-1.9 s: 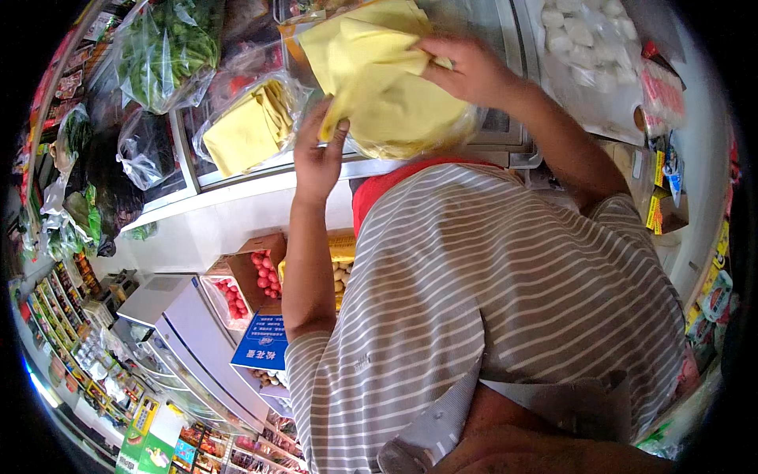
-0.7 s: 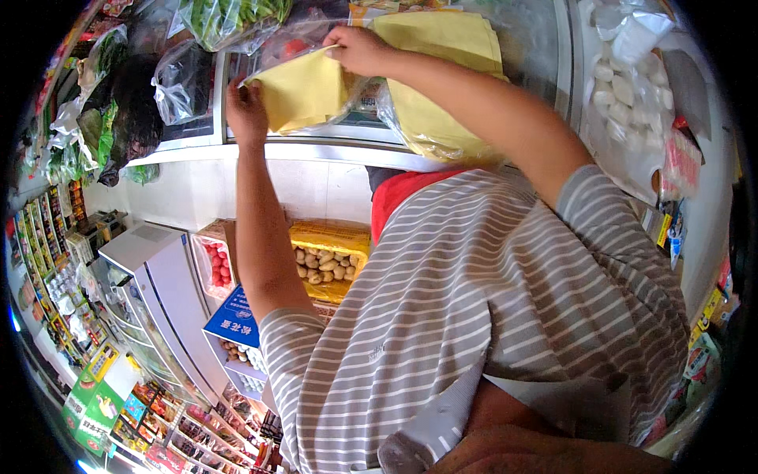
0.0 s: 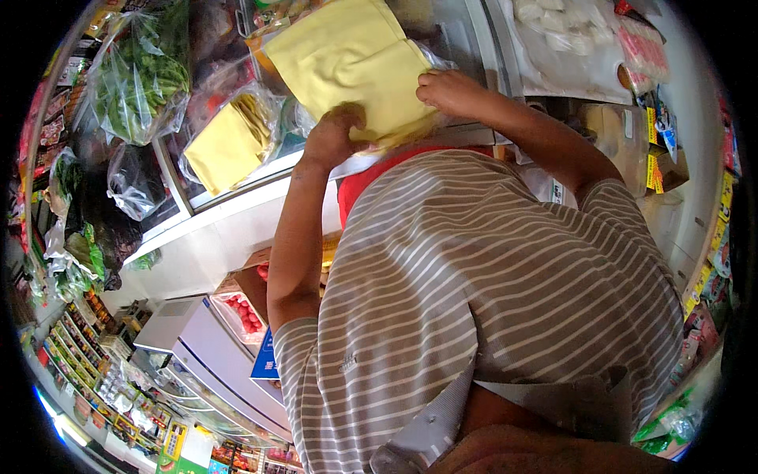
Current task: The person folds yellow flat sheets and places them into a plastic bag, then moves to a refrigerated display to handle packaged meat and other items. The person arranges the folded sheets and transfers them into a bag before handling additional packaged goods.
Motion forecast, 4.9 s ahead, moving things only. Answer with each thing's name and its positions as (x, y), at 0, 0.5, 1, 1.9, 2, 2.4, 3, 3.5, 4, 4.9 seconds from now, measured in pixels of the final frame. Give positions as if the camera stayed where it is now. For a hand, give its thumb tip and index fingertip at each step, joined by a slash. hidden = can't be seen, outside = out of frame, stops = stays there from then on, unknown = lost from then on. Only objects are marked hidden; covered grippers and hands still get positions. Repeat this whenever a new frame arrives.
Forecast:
yellow tofu sheet: (353, 69) (349, 61) (349, 65) (342, 57) (361, 86) (347, 68) (242, 133) (222, 153) stops
yellow tofu sheet: hidden hidden hidden (383, 103) (383, 103) (383, 103) (383, 103) (351, 69) (367, 60) (346, 52)
left hand: (367, 142)/(364, 124) (311, 118)/(307, 94) (320, 105)/(314, 100) (317, 113)/(312, 98) (328, 129)/(326, 118) (316, 95)/(297, 102) (202, 147)/(201, 144) (372, 139)/(366, 122) (371, 150)/(363, 138) (327, 119)/(333, 117)
right hand: (434, 102)/(429, 97) (410, 59)/(403, 54) (400, 48)/(396, 44) (415, 62)/(392, 50) (408, 83)/(396, 75) (376, 51)/(376, 39) (252, 89)/(249, 82) (442, 101)/(434, 94) (434, 103)/(429, 97) (390, 57)/(395, 55)

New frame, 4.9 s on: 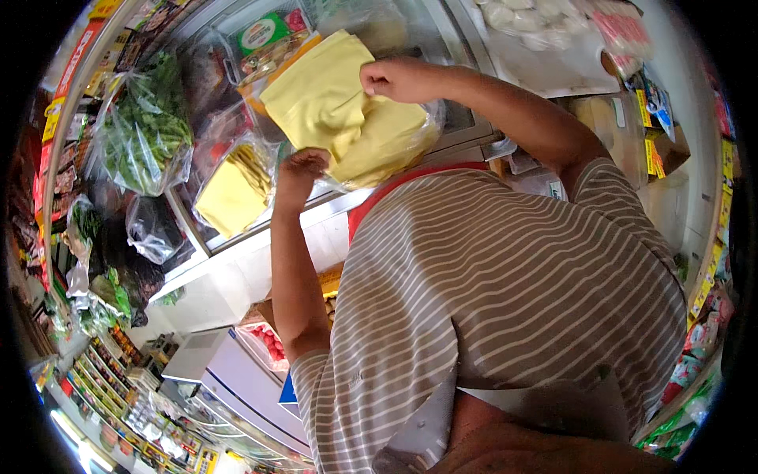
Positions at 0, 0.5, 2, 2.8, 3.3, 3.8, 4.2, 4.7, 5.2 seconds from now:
yellow tofu sheet: (322, 101) (332, 103) (331, 104) (327, 123) (309, 121) (233, 192) stops
yellow tofu sheet: (388, 140) (388, 140) (388, 140) (388, 140) (388, 140) (388, 140) (344, 101) (329, 98) (366, 142)
left hand: (322, 159)/(327, 156) (310, 151)/(314, 150) (330, 151)/(324, 143) (313, 162)/(309, 162) (325, 157)/(309, 143) (222, 207)/(200, 209) (376, 169)/(365, 157) (317, 155)/(310, 153) (344, 200)/(339, 193)
right hand: (368, 93)/(373, 90) (384, 96)/(387, 92) (349, 144)/(333, 131) (349, 115)/(357, 108) (343, 111)/(329, 106) (282, 134)/(280, 126) (426, 131)/(419, 126) (372, 102)/(374, 96) (419, 136)/(414, 132)

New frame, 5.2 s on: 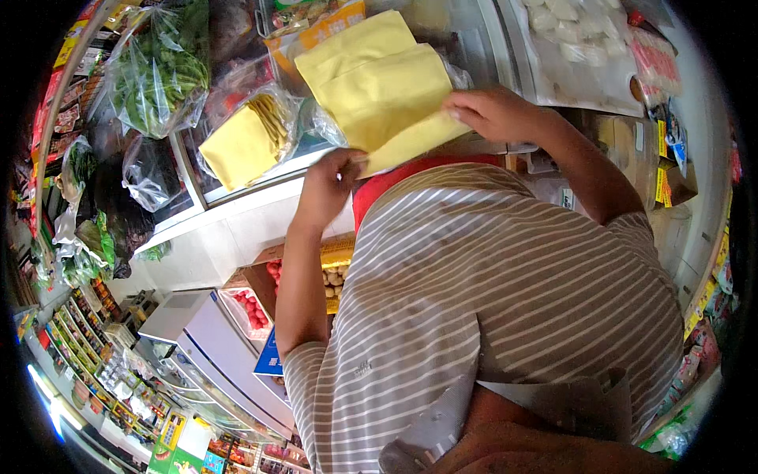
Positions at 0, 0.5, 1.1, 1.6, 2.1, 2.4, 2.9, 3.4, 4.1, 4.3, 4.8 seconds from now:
yellow tofu sheet: (391, 113) (372, 76) (367, 73) (365, 71) (277, 118) (236, 147) stops
stack of yellow tofu sheets on clear plastic: (372, 83) (372, 83) (372, 83) (372, 83) (372, 83) (372, 83) (372, 83) (379, 85) (345, 65) stops
yellow tofu sheet: hidden hidden (397, 112) (397, 112) (397, 112) (397, 112) (373, 80) (380, 82) (345, 63) (343, 66) (326, 58)
left hand: (364, 165)/(359, 157) (334, 87)/(326, 83) (331, 117)/(330, 105) (349, 96)/(325, 83) (241, 125)/(235, 121) (279, 134)/(268, 123) (375, 115)/(353, 88) (331, 59)/(315, 36) (363, 145)/(354, 133) (363, 145)/(352, 132) (344, 131)/(330, 122)
right hand: (453, 113)/(447, 109) (409, 56)/(406, 41) (411, 78)/(410, 71) (399, 77)/(397, 51) (297, 76)/(297, 66) (368, 82)/(373, 74) (448, 110)/(438, 100) (449, 113)/(448, 107) (423, 101)/(418, 93) (427, 102)/(424, 95) (361, 62)/(366, 54)

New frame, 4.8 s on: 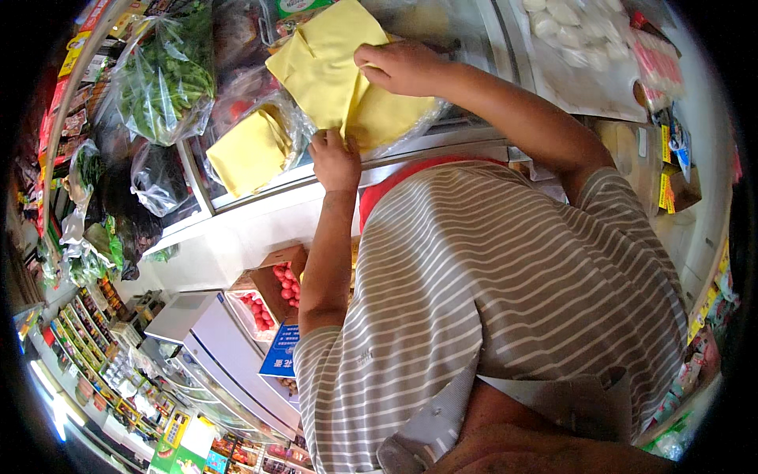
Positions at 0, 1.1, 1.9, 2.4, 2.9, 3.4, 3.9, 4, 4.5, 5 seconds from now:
yellow tofu sheet: (332, 69) (374, 93) (356, 96) (347, 93) (306, 136) (248, 152) stops
yellow tofu sheet: hidden (326, 46) (326, 46) (326, 46) (326, 46) (345, 81) (349, 75) stops
left hand: (349, 139)/(336, 130) (333, 104)/(323, 101) (342, 148)/(343, 129) (334, 128)/(304, 120) (262, 153)/(256, 147) (368, 146)/(364, 135) (366, 137)/(362, 133) (369, 142)/(365, 136) (373, 141)/(369, 136) (341, 106)/(338, 99)
right hand: (366, 73)/(371, 65) (411, 61)/(414, 55) (418, 99)/(394, 91) (380, 87)/(376, 70) (307, 100)/(307, 90) (432, 116)/(428, 107) (432, 115)/(431, 108) (431, 115)/(430, 108) (425, 120)/(424, 108) (414, 87)/(406, 75)

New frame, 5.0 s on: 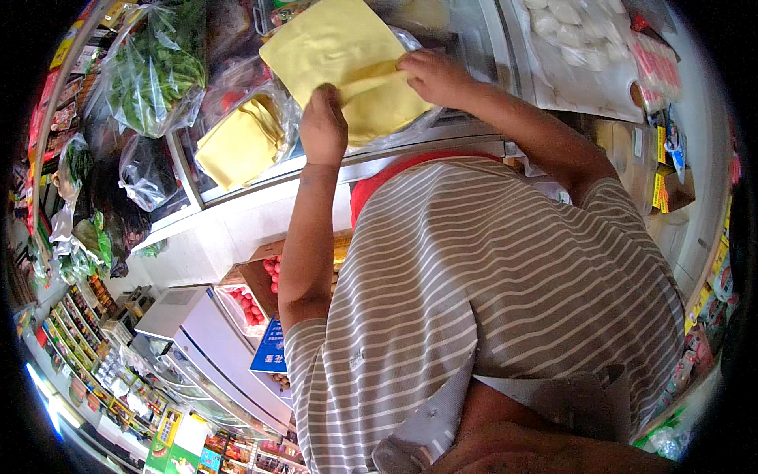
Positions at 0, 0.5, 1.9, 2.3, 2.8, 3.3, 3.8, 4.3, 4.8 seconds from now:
yellow tofu sheet: (343, 62) (373, 96) (362, 89) (361, 82) (254, 135) (236, 144) stops
yellow tofu sheet: hidden (323, 41) (323, 41) (323, 41) (323, 41) (340, 70) (341, 65) (340, 65) (340, 55)
left hand: (333, 98)/(330, 91) (339, 129)/(337, 124) (342, 127)/(338, 128) (365, 126)/(351, 105) (216, 150)/(204, 140) (371, 134)/(370, 122) (368, 133)/(365, 121) (365, 135)/(360, 128) (315, 96)/(316, 79)
right hand: (408, 80)/(401, 68) (430, 90)/(422, 85) (406, 97)/(402, 87) (401, 96)/(395, 83) (260, 96)/(261, 88) (431, 108)/(428, 102) (418, 116)/(414, 102) (417, 114)/(415, 105) (400, 71)/(387, 61)

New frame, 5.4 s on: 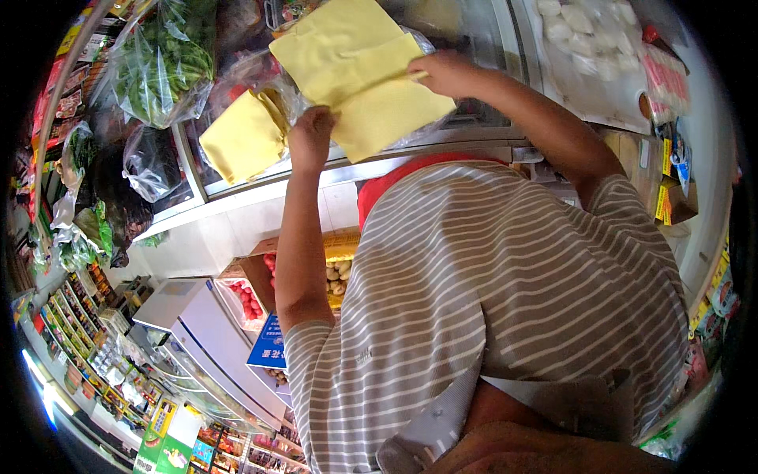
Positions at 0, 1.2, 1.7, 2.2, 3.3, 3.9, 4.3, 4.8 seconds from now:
yellow tofu sheet: (377, 95) (371, 80) (365, 75) (345, 100) (242, 137) stops
yellow tofu sheet: (332, 38) (332, 38) (332, 38) (332, 38) (355, 63) (354, 61) stops
left hand: (334, 117)/(326, 110) (352, 142)/(350, 130) (344, 99)/(320, 80) (320, 126)/(313, 119) (372, 131)/(371, 124) (365, 130)/(363, 128) (358, 122)/(355, 118) (364, 120)/(350, 106)
right hand: (419, 80)/(413, 76) (444, 99)/(417, 90) (399, 69)/(407, 55) (376, 84)/(375, 74) (432, 114)/(433, 101) (425, 117)/(416, 104) (412, 107)/(408, 97) (385, 81)/(388, 73)

